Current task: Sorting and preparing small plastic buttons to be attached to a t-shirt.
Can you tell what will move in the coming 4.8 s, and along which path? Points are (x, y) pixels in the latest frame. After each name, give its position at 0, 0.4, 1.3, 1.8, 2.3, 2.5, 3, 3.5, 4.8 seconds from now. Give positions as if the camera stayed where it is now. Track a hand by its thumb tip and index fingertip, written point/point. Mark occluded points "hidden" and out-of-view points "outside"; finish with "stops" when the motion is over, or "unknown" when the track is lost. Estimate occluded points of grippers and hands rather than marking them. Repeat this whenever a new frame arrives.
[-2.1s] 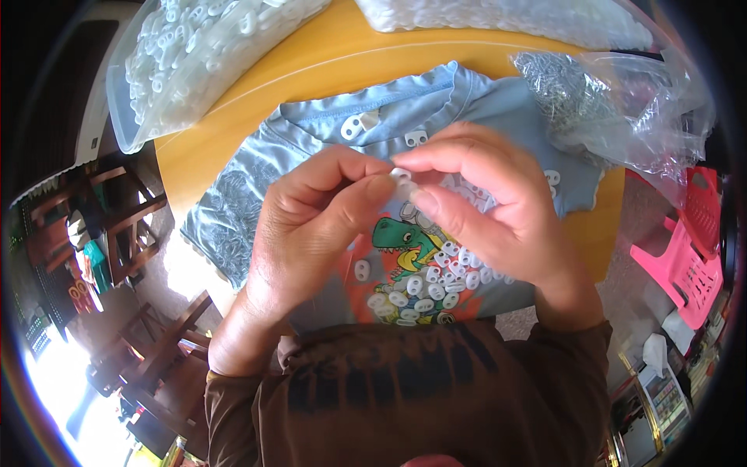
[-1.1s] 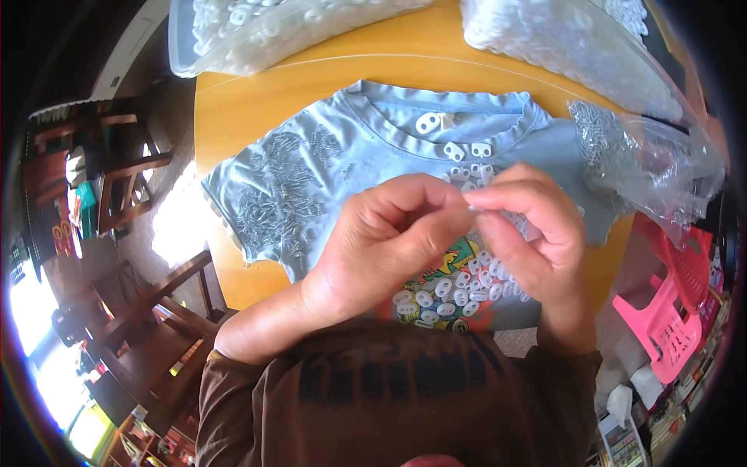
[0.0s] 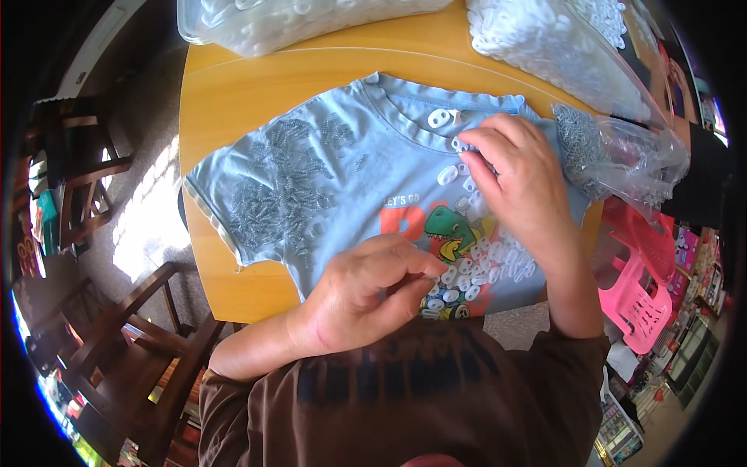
small white plastic cord-lock insert: hidden hidden (380, 261) (394, 280) (392, 273) (393, 273) (394, 273) (396, 271) (368, 255)
small metal spring: hidden hidden hidden (363, 159) (363, 159) (363, 159) (366, 165) (372, 171) (385, 256)
left hand: (420, 284)/(438, 271) (414, 275)/(432, 266) (375, 274)/(379, 254) (386, 286)/(392, 271) (387, 282)/(390, 269) (388, 283)/(390, 271) (386, 284)/(392, 269) (388, 281)/(394, 267) (361, 269)/(361, 243)
right hand: (475, 155)/(476, 144) (472, 152)/(477, 144) (480, 172)/(477, 159) (430, 182)/(428, 174) (386, 162)/(384, 154) (378, 157)/(376, 150) (389, 167)/(382, 164) (385, 168)/(384, 160) (388, 258)/(384, 227)

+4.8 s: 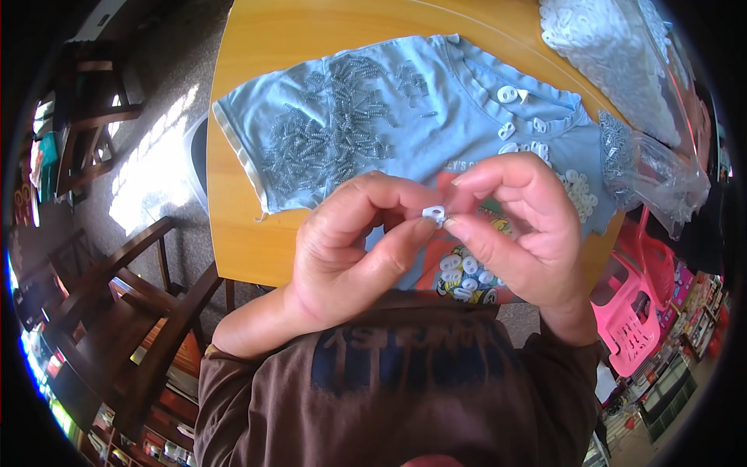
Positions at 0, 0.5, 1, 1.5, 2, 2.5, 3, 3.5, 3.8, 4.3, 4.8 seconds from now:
small white plastic cord-lock insert: (434, 214) (440, 218) (431, 206) (429, 200) (402, 187) (403, 192) (424, 205) (423, 202) (428, 204) (437, 212) (436, 216)
white oval two-hole cord-lock shell: (458, 224) (458, 224) (458, 224) (458, 224) (458, 224) (469, 229) (472, 184) (457, 194) (451, 199) (456, 202) (453, 208)
small metal spring: (449, 218) (447, 218) (448, 212) (432, 202) (417, 192) (418, 195) (442, 208) (440, 202) hidden hidden hidden
left hand: (422, 228)/(429, 198) (424, 233)/(431, 209) (421, 221)/(427, 198) (419, 217)/(425, 196) (394, 200)/(394, 175) (395, 208)/(397, 180) (413, 222)/(415, 190) (415, 216)/(413, 191) (426, 221)/(422, 194) (425, 235)/(430, 184) (431, 243)/(435, 179)
right hand: (454, 220)/(463, 183) (459, 223)/(458, 199) (452, 232)/(457, 182) (442, 206)/(459, 202) (470, 240)/(474, 221) (470, 236)/(479, 224) (495, 193)/(464, 157) (463, 213)/(459, 167) (452, 217)/(455, 173) (451, 226)/(459, 171) (457, 225)/(454, 175)

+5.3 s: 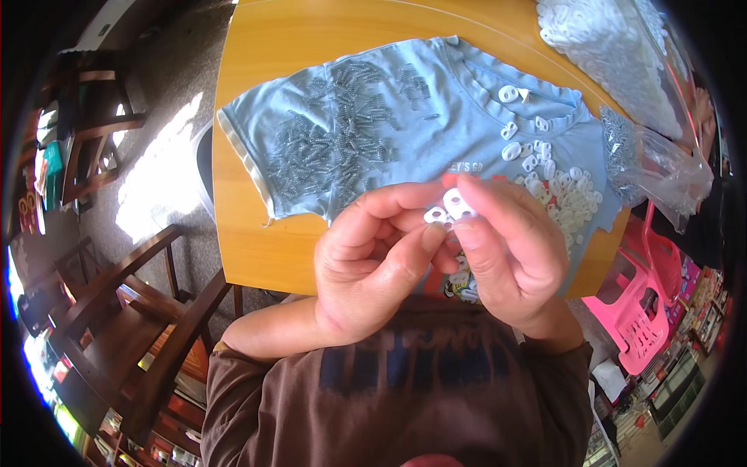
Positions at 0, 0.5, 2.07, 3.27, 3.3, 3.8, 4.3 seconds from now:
small white plastic cord-lock insert: (437, 216) (436, 213) (456, 236) (442, 223) (440, 221) (439, 217) (439, 235)
white oval two-hole cord-lock shell: (460, 205) (454, 207) (466, 230) (454, 225) (454, 224) (461, 218) (469, 212)
left hand: (435, 237)/(434, 185) (429, 240)/(434, 184) (450, 262)/(444, 222) (431, 236)/(434, 210) (432, 238)/(432, 211) (430, 234)/(425, 218) (418, 252)/(425, 231)
right hand: (462, 222)/(462, 177) (460, 223)/(460, 176) (467, 243)/(453, 189) (451, 238)/(448, 211) (451, 239)/(448, 212) (467, 225)/(468, 195) (485, 209)/(464, 183)

